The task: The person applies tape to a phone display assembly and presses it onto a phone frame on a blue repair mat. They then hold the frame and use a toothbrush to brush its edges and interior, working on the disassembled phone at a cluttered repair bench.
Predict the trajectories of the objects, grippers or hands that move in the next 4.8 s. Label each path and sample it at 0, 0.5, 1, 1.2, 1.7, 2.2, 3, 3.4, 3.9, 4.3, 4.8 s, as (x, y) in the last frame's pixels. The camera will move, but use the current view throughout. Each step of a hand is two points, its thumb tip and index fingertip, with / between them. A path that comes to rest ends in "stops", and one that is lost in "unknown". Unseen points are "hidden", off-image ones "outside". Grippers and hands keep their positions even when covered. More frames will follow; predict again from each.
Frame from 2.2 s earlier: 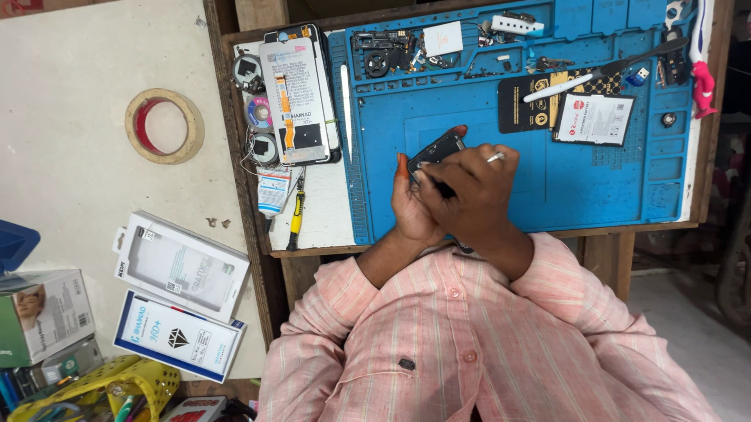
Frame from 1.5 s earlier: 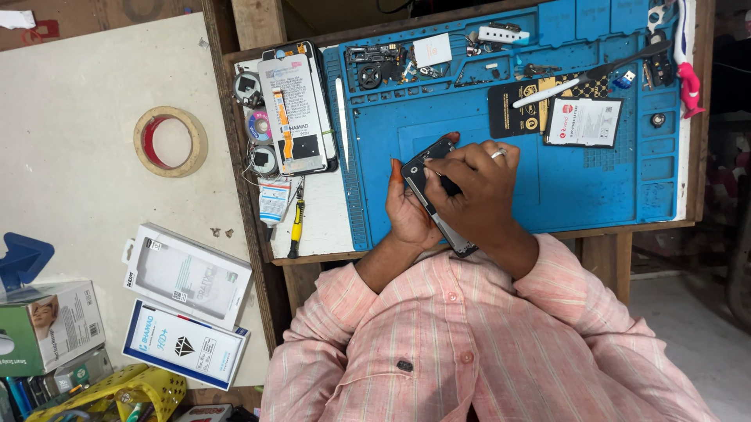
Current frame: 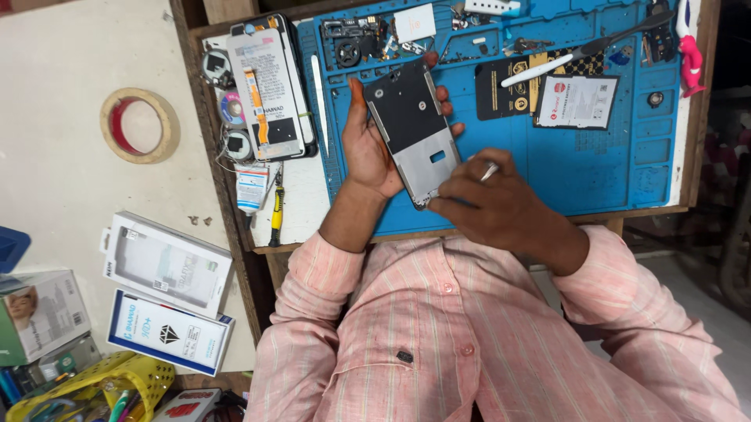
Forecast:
black and silver phone frame: (413, 132) (398, 136) (398, 141) (414, 137) (428, 153) (432, 152) (422, 144) (422, 148) (415, 158) stops
small metal blade: (426, 203) (494, 162) (490, 156) (499, 140) (439, 93) (441, 89) (454, 143) (467, 178) (451, 204) (471, 177) (472, 180)
left hand: (343, 83)/(428, 59) (292, 89)/(420, 53) (313, 87)/(416, 62) (343, 96)/(417, 64) (365, 109)/(429, 83) (375, 111)/(432, 79) (359, 116)/(420, 74) (359, 120)/(418, 77) (352, 157)/(408, 98) stops
right hand: (446, 208)/(436, 206) (496, 162)/(502, 157) (494, 157)/(498, 156) (503, 143)/(505, 138) (453, 95)/(453, 91) (451, 94)/(454, 89) (466, 154)/(462, 144) (476, 192)/(475, 183) (456, 216)/(457, 209) (474, 186)/(478, 183) (473, 193)/(477, 191)

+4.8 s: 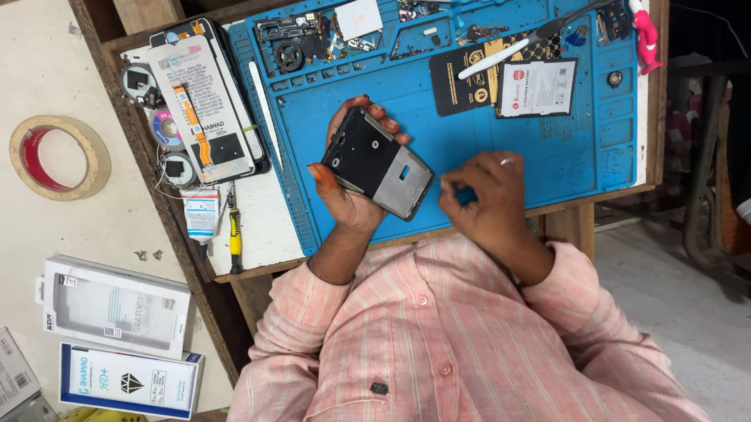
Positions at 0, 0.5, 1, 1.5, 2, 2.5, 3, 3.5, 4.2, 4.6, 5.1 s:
small metal blade: (440, 177) (440, 178) (418, 218) (437, 181) (420, 212) (441, 176) (442, 175) (435, 186) (437, 181) (423, 213) (434, 189)
left hand: (305, 172)/(361, 104) (306, 175)/(362, 106) (309, 176)/(364, 106) (313, 182)/(368, 108) (313, 178)/(369, 104) (315, 178)/(368, 101) (314, 176)/(365, 99) (318, 184)/(367, 106) (314, 185)/(365, 109) (313, 190)/(364, 110) (313, 193)/(366, 115)
right hand: (443, 190)/(447, 188) (439, 192)/(445, 192) (433, 216)/(433, 210) (434, 201)/(439, 199) (434, 208)/(438, 206) (448, 187)/(449, 182) (449, 185)/(451, 179) (441, 200)/(443, 196) (442, 197)/(445, 194) (432, 210)/(435, 207) (434, 206)/(439, 202)

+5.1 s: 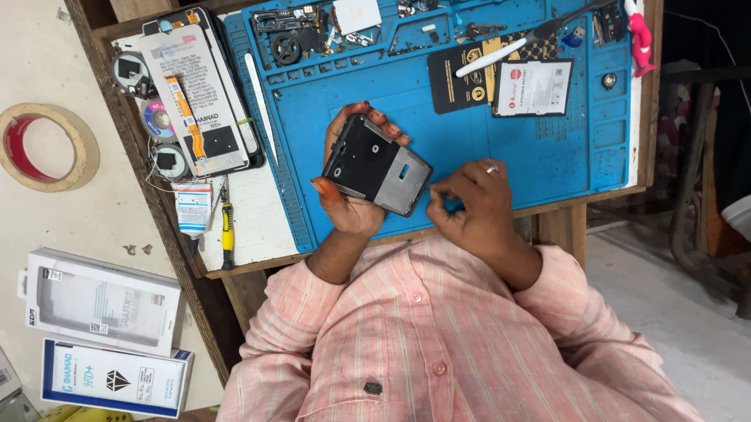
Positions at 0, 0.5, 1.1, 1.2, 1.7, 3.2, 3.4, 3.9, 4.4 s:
black and silver phone frame: (378, 165) (376, 165) (351, 146) (352, 143) (347, 130) (335, 107) (353, 109) (376, 109) (333, 98)
toothbrush with pink bear handle: (636, 21) (636, 21) (636, 21) (636, 21) (636, 21) outside (570, 67) (439, 77) (435, 161)
small metal blade: (429, 186) (410, 217) (531, 128) hidden hidden (527, 128) stops
left hand: (308, 187)/(362, 110) (308, 188)/(360, 106) (259, 134)/(317, 72) (257, 128)/(315, 69) (228, 112)/(296, 30) (235, 82)/(302, 26) (254, 73)/(319, 21) (283, 57)/(359, 19) (228, 75)/(289, 8)
right hand: (429, 204)/(433, 200) (416, 227)/(419, 224) (517, 140)/(539, 126) (519, 117)/(537, 103) (521, 19)/(547, 11) outside (565, 88)/(564, 52) (460, 96)/(426, 75) (452, 169)/(426, 155)

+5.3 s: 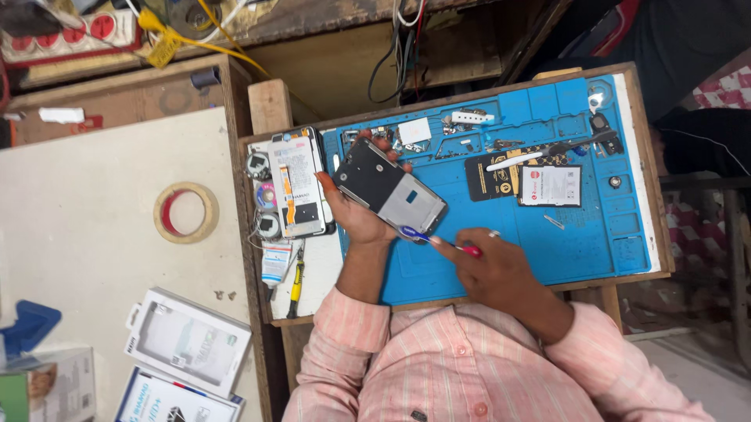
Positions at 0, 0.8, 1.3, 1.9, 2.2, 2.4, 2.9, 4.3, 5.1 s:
black and silver phone frame: (390, 190) (387, 192) (391, 193) (405, 196) (408, 200) (406, 197) (416, 202) (413, 199) (418, 209)
toothbrush with pink bear handle: (441, 243) (468, 242) (436, 277) (464, 228) (431, 232) (478, 262) (432, 182) (414, 209) (506, 296)
left hand: (314, 173)/(367, 132) (313, 180)/(360, 136) (316, 177)/(362, 135) (330, 174)/(390, 137) (336, 174)/(398, 141) (332, 170)/(391, 137) (354, 167)/(414, 140) (356, 172)/(420, 147) (352, 164)/(415, 147)
right hand: (461, 254)/(433, 238) (487, 258)/(461, 240) (461, 288)/(435, 272) (480, 240)/(462, 226) (452, 247)/(430, 230) (492, 266)/(479, 258) (449, 197)/(432, 176) (433, 219)/(418, 200) (524, 298)/(490, 283)

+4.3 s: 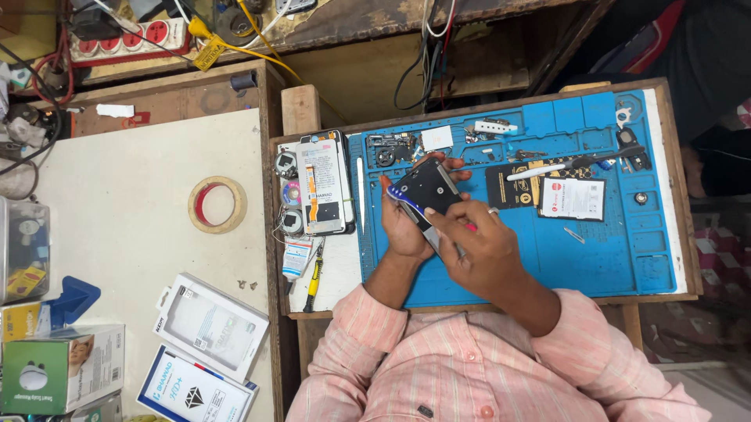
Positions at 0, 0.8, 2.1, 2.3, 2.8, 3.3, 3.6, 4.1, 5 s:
black and silver phone frame: (432, 205) (436, 215) (451, 215) (457, 229) (461, 234) (460, 231) (458, 225) (450, 217) (433, 207)
toothbrush with pink bear handle: (432, 215) (519, 307) (434, 247) (470, 174) (437, 186) (469, 168) (519, 161) (499, 176) (517, 243)
left hand: (378, 175)/(442, 155) (375, 168)/(436, 154) (396, 175)/(462, 168) (407, 178)/(465, 174) (420, 181)/(462, 180) (413, 175)/(471, 172) (405, 170)/(473, 165) (396, 168)/(460, 159) (372, 166)/(430, 146)
right hand: (450, 225)/(436, 206) (539, 311)/(504, 293) (451, 252)/(438, 229) (456, 199)/(465, 174) (447, 189)/(450, 179) (478, 179)/(475, 169) (508, 177)/(520, 164) (497, 190)/(500, 175) (522, 248)/(517, 229)

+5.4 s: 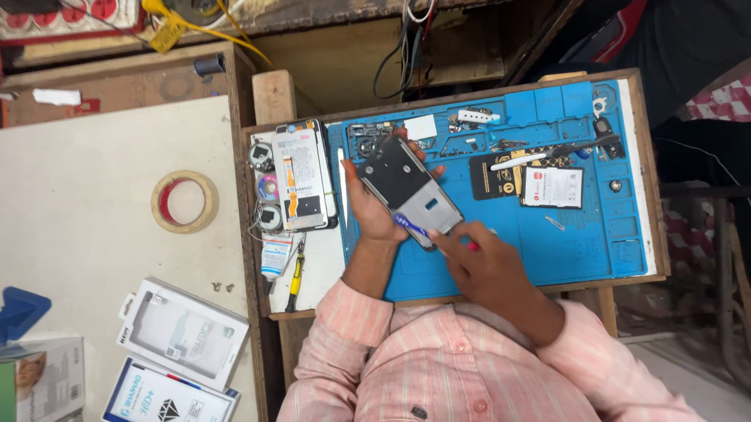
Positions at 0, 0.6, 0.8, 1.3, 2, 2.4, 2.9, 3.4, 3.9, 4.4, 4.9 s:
black and silver phone frame: (411, 191) (399, 189) (400, 194) (390, 200) (390, 215) (401, 216) (397, 224) (407, 240) (406, 232) (407, 217) (406, 217)
toothbrush with pink bear handle: (435, 238) (496, 226) (443, 280) (607, 199) (610, 189) (601, 204) stops
left hand: (342, 160)/(404, 132) (329, 163)/(382, 132) (327, 166)/(377, 133) (307, 193)/(349, 142) (294, 218)/(346, 164) (305, 217)/(362, 165) (311, 237)/(354, 174) (318, 253)/(372, 193) (316, 238)/(371, 184) (327, 198)/(373, 155) (329, 196)/(375, 155)
right hand: (450, 254)/(433, 234) (491, 254)/(477, 235) (467, 289)/(448, 273) (585, 221)/(617, 197) (590, 226)/(606, 210) (508, 251)/(515, 225) (453, 254)/(460, 209) (471, 240)/(467, 221) (484, 234)/(469, 227) stops

